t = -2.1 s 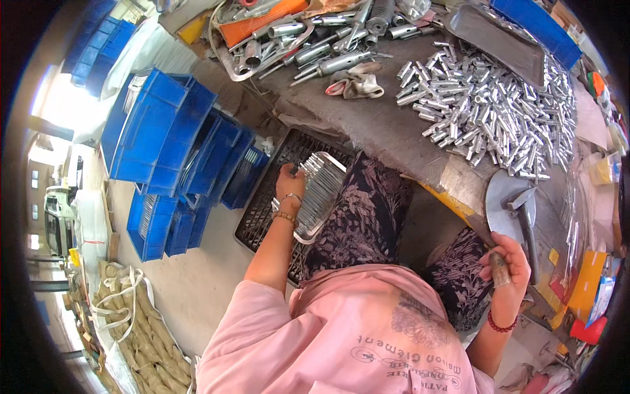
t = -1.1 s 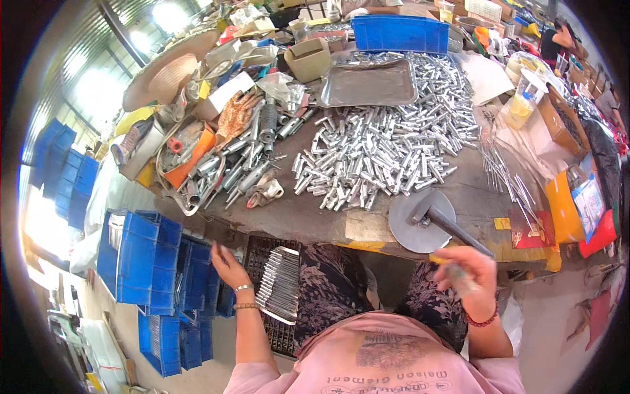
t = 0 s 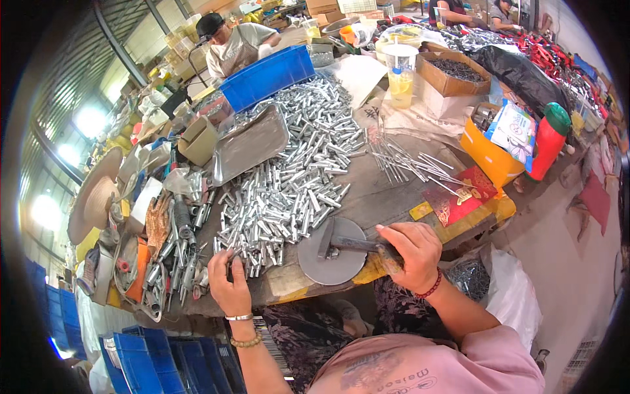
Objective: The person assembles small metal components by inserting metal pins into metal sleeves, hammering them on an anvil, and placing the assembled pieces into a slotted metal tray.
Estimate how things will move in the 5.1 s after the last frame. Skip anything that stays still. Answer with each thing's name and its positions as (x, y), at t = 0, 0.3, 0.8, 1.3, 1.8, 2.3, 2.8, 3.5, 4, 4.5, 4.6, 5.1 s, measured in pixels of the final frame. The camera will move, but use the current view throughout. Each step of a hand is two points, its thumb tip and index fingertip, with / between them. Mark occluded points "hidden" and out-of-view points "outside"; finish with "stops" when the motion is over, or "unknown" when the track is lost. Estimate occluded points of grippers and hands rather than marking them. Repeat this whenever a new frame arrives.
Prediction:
thin metal rod: hidden hidden hidden hidden hidden hidden (434, 184) (415, 192) stops
left hand: (236, 260)/(230, 253) (234, 261)/(230, 260) (241, 260)/(237, 261) (238, 260)/(238, 263) (234, 261)/(234, 264) (232, 261)/(231, 263) (240, 260)/(238, 262) (245, 261)/(238, 262) (238, 263)/(234, 258) (227, 262)/(211, 251) (227, 263)/(212, 252) (220, 264)/(211, 255)
right hand: (386, 253)/(381, 227) (384, 252)/(380, 228) (404, 206)/(394, 186) (384, 123)/(388, 111) (403, 140)/(396, 135) (451, 179)/(444, 163) (446, 191)/(445, 182) (412, 221)/(417, 203) (413, 221)/(419, 206) stops

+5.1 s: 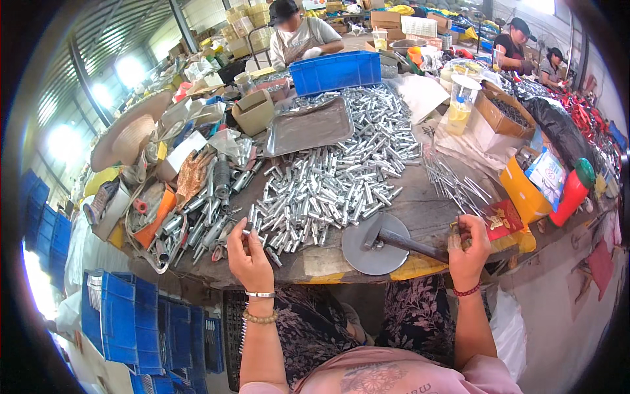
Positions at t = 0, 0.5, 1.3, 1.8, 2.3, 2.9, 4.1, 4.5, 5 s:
silver metal sleeve: (253, 214) (253, 214) (254, 217) (255, 216) (250, 233) (257, 236) (357, 258) (356, 262) (361, 261)
thin metal rod: (461, 210) (461, 211) (459, 211) (456, 203) (461, 209) (462, 210) (381, 254) (380, 258) (374, 260)
left hand: (253, 231)/(246, 219) (253, 232)/(245, 220) (255, 231)/(247, 219) (255, 227)/(249, 216) (253, 235)/(243, 218) (256, 237)/(250, 222) (352, 264)/(351, 255) (353, 268)/(352, 258) (357, 269)/(355, 261)
right hand: (455, 236)/(461, 220) (455, 236)/(460, 219) (454, 235)/(461, 217) (461, 226)/(463, 207) (464, 232)/(464, 213) (465, 232)/(467, 213) (401, 258)/(398, 253) (400, 263)/(396, 258) (394, 266)/(385, 259)

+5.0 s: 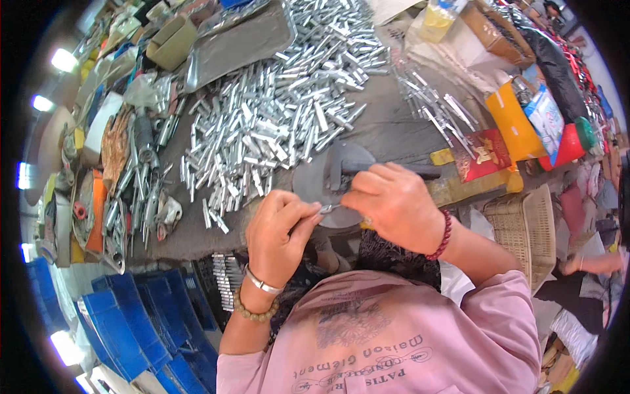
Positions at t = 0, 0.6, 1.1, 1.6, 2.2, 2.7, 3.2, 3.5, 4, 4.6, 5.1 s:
dark-handled hammer: (361, 167) (361, 167) (361, 167) (361, 167) (361, 167) (367, 182) (366, 172) (372, 160) stops
silver metal sleeve: (321, 210) (322, 210) (325, 208) (323, 206) (324, 203) (323, 206) (324, 206) (322, 211) (328, 211) (236, 251) (226, 276)
thin metal rod: (338, 206) (355, 199) (342, 205) hidden hidden (356, 197) (354, 199) (348, 221) (345, 241) (267, 273) hidden
left hand: (317, 217)/(314, 210) (315, 217)/(314, 208) (316, 216)/(315, 205) (317, 214)/(317, 206) (315, 210)/(315, 201) (316, 215)/(314, 206) (315, 215)/(315, 202) (316, 215)/(315, 200) (315, 230)/(293, 201) (250, 263)/(225, 252) (233, 276)/(222, 278)
right hand: (363, 211)/(351, 204) (398, 118)/(401, 108) (354, 207)/(341, 195) (348, 211)/(341, 204) (357, 202)/(344, 186) (398, 200)/(369, 176) (392, 191)/(367, 172) (372, 239)/(371, 224) (355, 269)/(346, 250) (382, 208)/(369, 184) (391, 193)/(376, 172)

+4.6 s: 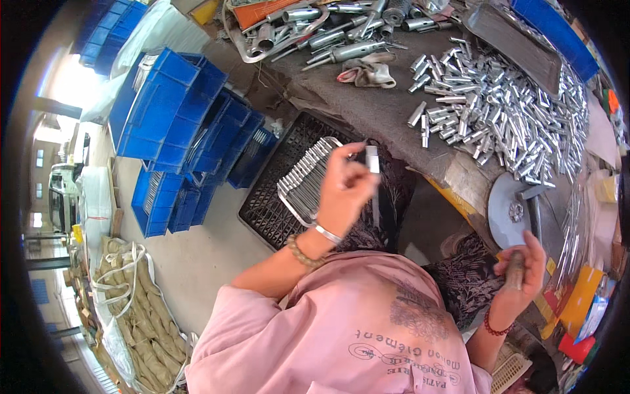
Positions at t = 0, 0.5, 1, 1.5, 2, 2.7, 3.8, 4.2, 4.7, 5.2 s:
silver metal sleeve: (373, 160) (303, 163) hidden hidden hidden hidden hidden hidden hidden hidden
silver metal sleeve: hidden hidden hidden hidden (460, 179) (489, 206) (483, 211) (485, 210) (468, 200) (473, 205)
thin metal rod: hidden hidden hidden hidden (554, 247) (505, 225) (501, 229) (503, 227) (483, 219) (488, 224)
left hand: (374, 181)/(360, 150) (308, 168)/(297, 160) (293, 135)/(285, 131) (403, 134)/(402, 92) (444, 178)/(463, 156) (482, 206)/(492, 199) (477, 213)/(484, 206) (476, 210)/(485, 204) (463, 203)/(469, 198) (471, 210)/(475, 203)
right hand: (510, 254)/(518, 231) (520, 251)/(524, 229) (514, 251)/(518, 231) (505, 262)/(517, 246) (557, 256)/(562, 253) (510, 247)/(513, 238) (536, 237)/(541, 226) (561, 248)/(567, 243) (599, 238)/(608, 227) (621, 216)/(621, 209)

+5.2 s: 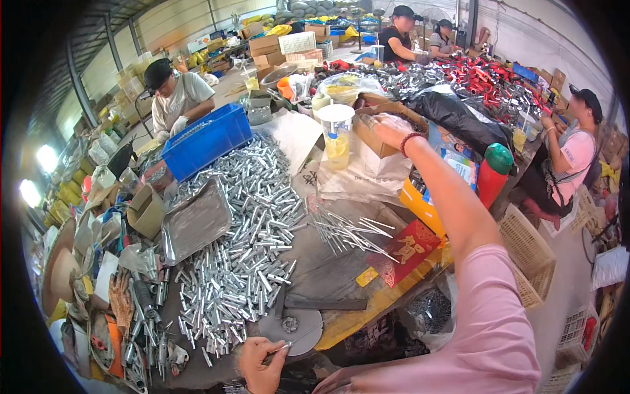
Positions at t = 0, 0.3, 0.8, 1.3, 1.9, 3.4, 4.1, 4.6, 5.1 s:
silver metal sleeve: (282, 347) (285, 346) (286, 345) (289, 345) (288, 342) (287, 340) stops
handful of small dark pins: hidden hidden (379, 118) (395, 106) (314, 255) (327, 263) stops
right hand: (372, 122)/(369, 117) (375, 131)/(369, 122) (378, 118)/(381, 121) (380, 103)/(384, 110) (310, 256)/(317, 250) (357, 271)/(348, 269) (296, 333)/(266, 328) (304, 333)/(277, 324) (301, 339)/(281, 336)

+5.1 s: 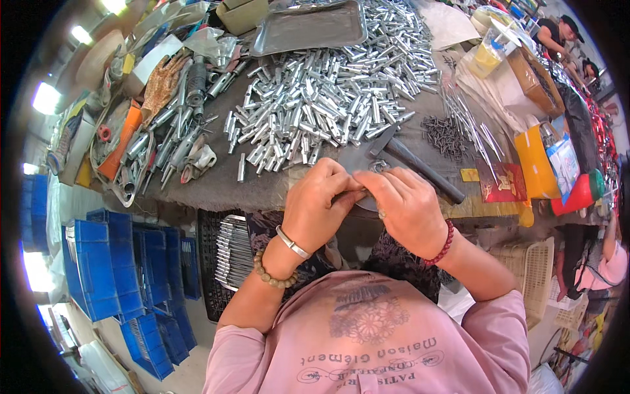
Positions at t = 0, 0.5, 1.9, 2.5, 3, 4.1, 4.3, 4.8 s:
dark-handled hammer: (415, 164) (410, 175) (411, 186) (413, 180) stops
silver metal sleeve: (361, 188) (361, 190) (356, 191) (356, 191) (341, 202) (228, 246) hidden hidden
thin metal rod: hidden (393, 188) (387, 190) (375, 217) (357, 235) hidden hidden hidden
left hand: (358, 195)/(354, 187) (353, 197)/(354, 186) (351, 198)/(352, 187) (347, 206)/(351, 184) (345, 219)/(323, 186) (234, 248)/(222, 248) (225, 247)/(214, 247) (237, 180)/(219, 149)
right hand: (379, 195)/(366, 177) (427, 198)/(416, 162) (429, 212)/(414, 175) (387, 239)/(387, 223) (364, 260)/(356, 248) (391, 213)/(380, 191) (391, 216)/(378, 193) (372, 244)/(360, 222)

